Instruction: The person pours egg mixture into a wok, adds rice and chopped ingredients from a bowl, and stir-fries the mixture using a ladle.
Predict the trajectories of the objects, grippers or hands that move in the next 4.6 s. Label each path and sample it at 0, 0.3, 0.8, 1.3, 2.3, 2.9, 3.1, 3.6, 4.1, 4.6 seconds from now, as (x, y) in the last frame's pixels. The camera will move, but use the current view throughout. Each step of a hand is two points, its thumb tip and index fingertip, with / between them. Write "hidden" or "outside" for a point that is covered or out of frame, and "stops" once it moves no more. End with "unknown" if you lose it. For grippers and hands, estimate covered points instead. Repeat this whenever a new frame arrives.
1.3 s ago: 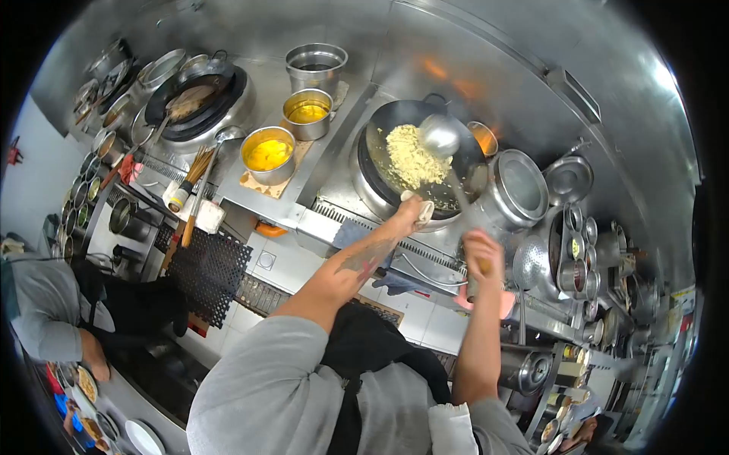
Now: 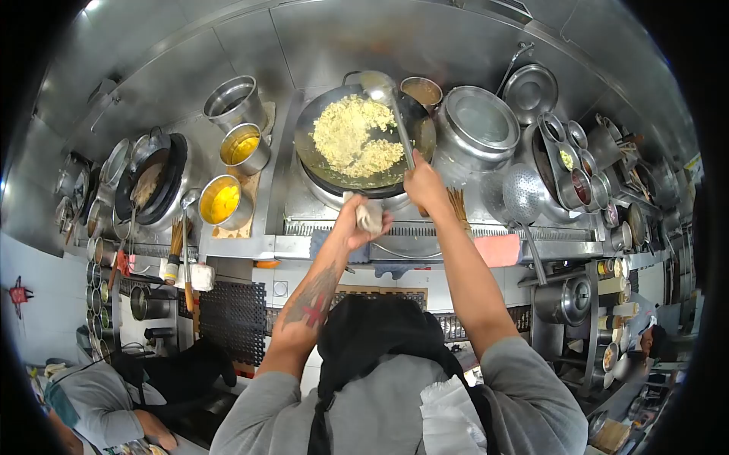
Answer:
black wok with fried rice: (364, 136) (366, 138) (358, 160) (351, 160) (361, 137) stops
long steel ladle with wooden handle: (400, 127) (394, 169) (440, 197) (451, 207) (388, 148) (405, 147) (419, 150) (434, 94) (429, 137) (391, 153)
off-white folded cloth: (368, 217) (372, 197) (371, 200) (355, 230) (336, 237) (333, 260) (322, 277) (338, 269) (347, 249) (337, 261)
left hand: (366, 198)/(381, 202) (368, 179)/(373, 183) (363, 196)/(370, 194) (353, 209)/(359, 209) (343, 218)/(349, 221) (334, 241)/(340, 245) (319, 258)/(327, 261) (335, 250)/(344, 252) (347, 246)/(356, 236) (336, 256)/(348, 246)
right hand: (406, 177)/(412, 153) (443, 213)/(433, 186) (527, 235)/(510, 205) (557, 243)/(541, 210) (412, 196)/(413, 173) (423, 202)/(425, 189) (439, 214)/(438, 210) (438, 107)/(435, 113) (447, 176)/(448, 160) (410, 204)/(414, 179)

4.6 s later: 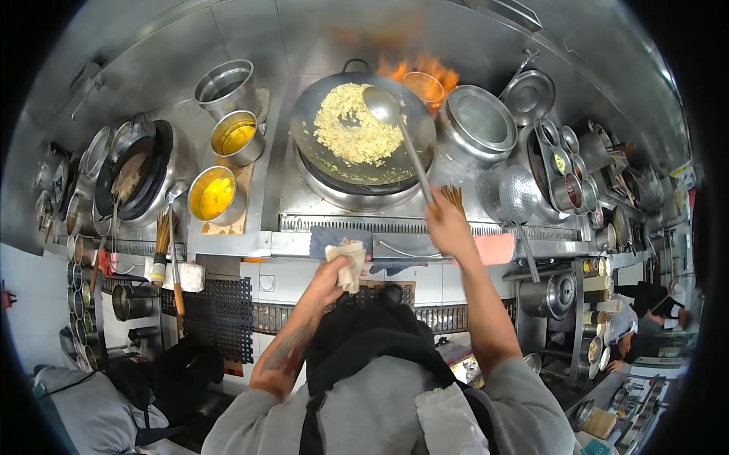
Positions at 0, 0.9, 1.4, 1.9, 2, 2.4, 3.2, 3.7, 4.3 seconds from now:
black wok with fried rice: (362, 130) (367, 133) (365, 153) (370, 141) (368, 138) (362, 131) (370, 129) (368, 168) (363, 160)
long steel ladle with wooden handle: (411, 154) (465, 168) (433, 157) (430, 184) (415, 165) (418, 146) (394, 150) (509, 211) (515, 219)
off-white folded cloth: (349, 263) (369, 191) (378, 236) (387, 197) (385, 209) (378, 191) (376, 192) (391, 216) (372, 237)
left hand: (349, 257)/(359, 246) (370, 186)/(372, 185) (379, 218)/(381, 215) (383, 190)/(389, 189) (383, 201)/(387, 198) (374, 179)/(382, 182) (377, 177)/(386, 184) (384, 200)/(390, 199) (372, 206)/(375, 206)
right hand: (429, 206)/(432, 182) (519, 227)/(515, 205) (487, 215)/(486, 192) (501, 219)/(499, 200) (467, 205)/(468, 192) (460, 194)/(447, 175) (427, 188)/(424, 164) (581, 254)/(565, 227) (590, 252)/(573, 224)

